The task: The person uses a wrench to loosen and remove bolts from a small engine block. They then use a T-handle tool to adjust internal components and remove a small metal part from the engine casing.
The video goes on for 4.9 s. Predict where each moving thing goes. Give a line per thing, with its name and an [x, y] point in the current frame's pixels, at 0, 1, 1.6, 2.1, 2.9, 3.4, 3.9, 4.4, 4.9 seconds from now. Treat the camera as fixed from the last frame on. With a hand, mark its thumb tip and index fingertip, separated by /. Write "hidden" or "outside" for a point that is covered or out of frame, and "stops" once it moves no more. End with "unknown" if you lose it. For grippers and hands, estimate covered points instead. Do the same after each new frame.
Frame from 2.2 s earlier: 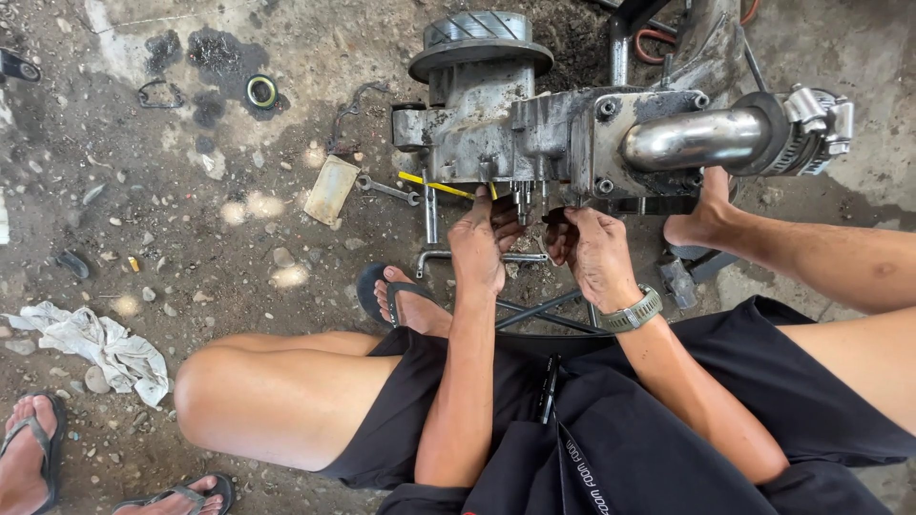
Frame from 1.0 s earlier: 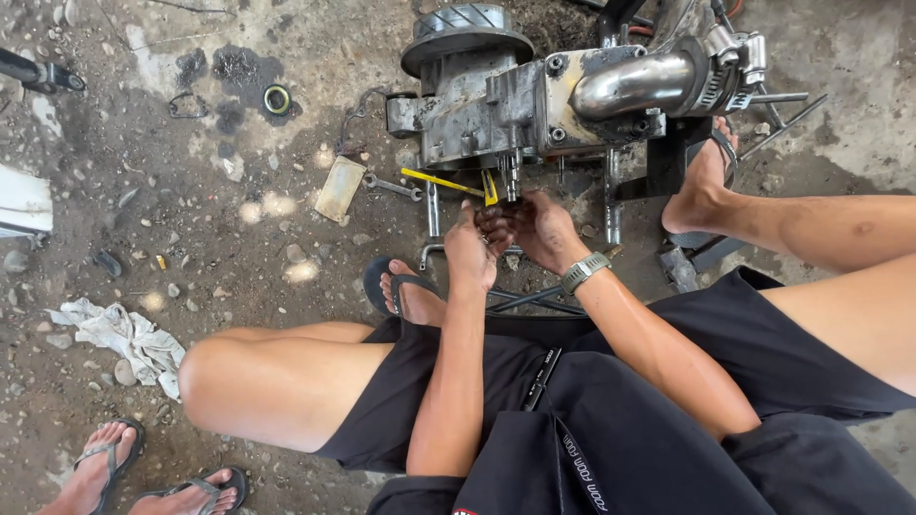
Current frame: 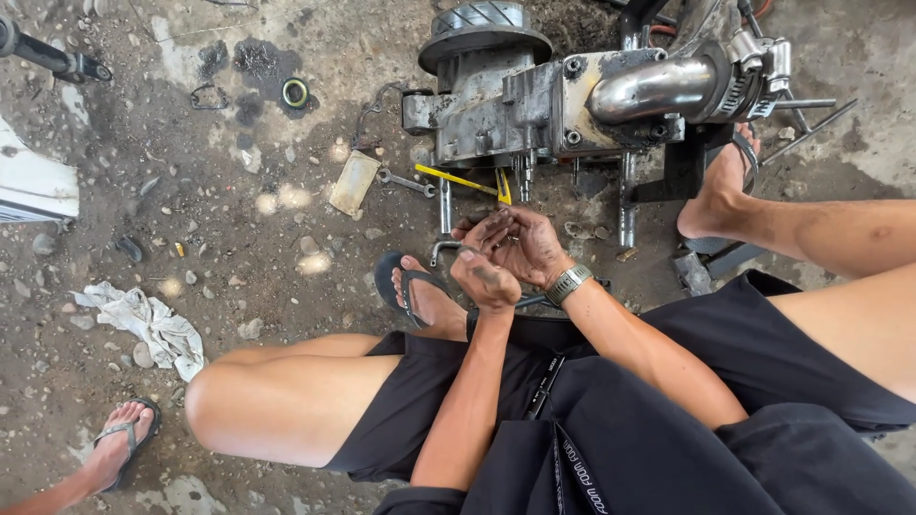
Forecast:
small dark metal part: hidden hidden hidden [525, 245] [675, 213] [777, 187] [798, 199] [877, 150] outside
left hand: [461, 256]/[502, 221] [443, 228]/[479, 216] [454, 228]/[484, 219] [503, 221]/[528, 223] [564, 218]/[591, 226] [595, 186]/[634, 192] [591, 183]/[622, 186] [623, 174]/[661, 177] [644, 162]/[684, 165]
right hand: [506, 208]/[503, 211] [509, 216]/[508, 239] [524, 221]/[525, 242] [539, 228]/[547, 256] [676, 207]/[718, 241] [696, 163]/[763, 191] [701, 172]/[778, 184] [779, 131]/[844, 165] [810, 92]/[877, 129]

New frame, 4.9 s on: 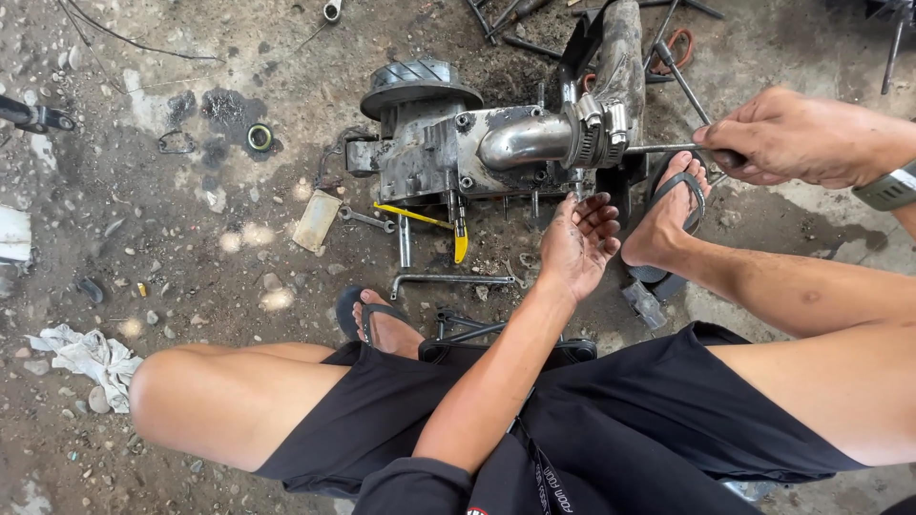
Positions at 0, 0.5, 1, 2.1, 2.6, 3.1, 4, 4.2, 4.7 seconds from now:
small dark metal part: [727, 157] [705, 170] [716, 156] [762, 78] [759, 65] [759, 65] hidden hidden hidden
left hand: [571, 196]/[605, 198] [579, 186]/[613, 189] [584, 181]/[619, 188] [753, 85]/[777, 82] [733, 87]/[754, 84] [763, 172]/[773, 183] [460, 227]/[470, 233] [459, 227]/[467, 226] [460, 227]/[478, 234]
right hand: [693, 134]/[748, 165] [673, 151]/[731, 184] [683, 133]/[723, 166] [741, 84]/[737, 94] unknown

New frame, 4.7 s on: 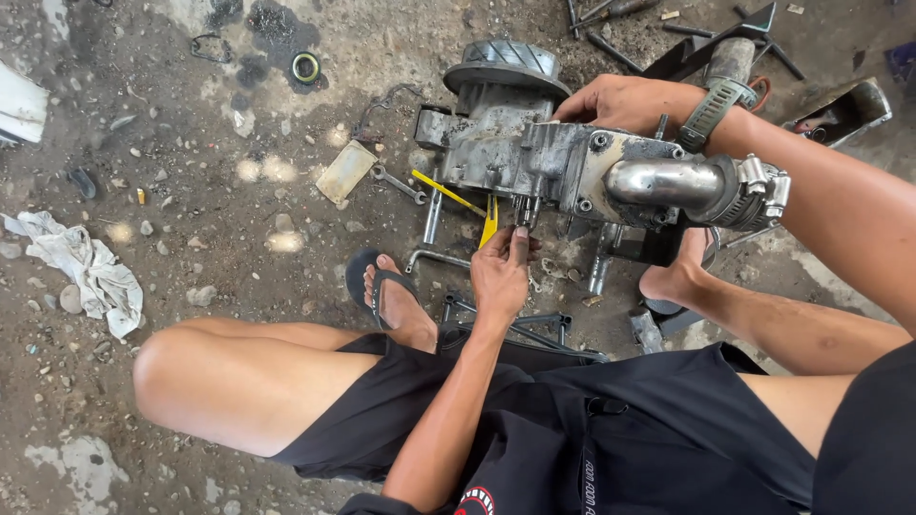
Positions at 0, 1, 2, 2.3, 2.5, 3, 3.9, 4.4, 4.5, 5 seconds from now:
left hand: [523, 229]/[536, 239] [508, 197]/[531, 224] [502, 196]/[518, 228] [500, 195]/[522, 219] [515, 183]/[532, 191] [512, 203]/[530, 207] [480, 250]/[487, 259] [472, 266]/[475, 280] [508, 264]/[511, 279] [515, 274]/[514, 291]
right hand: [579, 135]/[551, 124] [556, 130]/[541, 132] [537, 142]/[528, 138] [545, 143]/[535, 137] [544, 143]/[534, 136] [550, 126]/[530, 123] [590, 138]/[560, 104] [585, 118]/[567, 96] [584, 135]/[550, 117] [582, 131]/[558, 123]

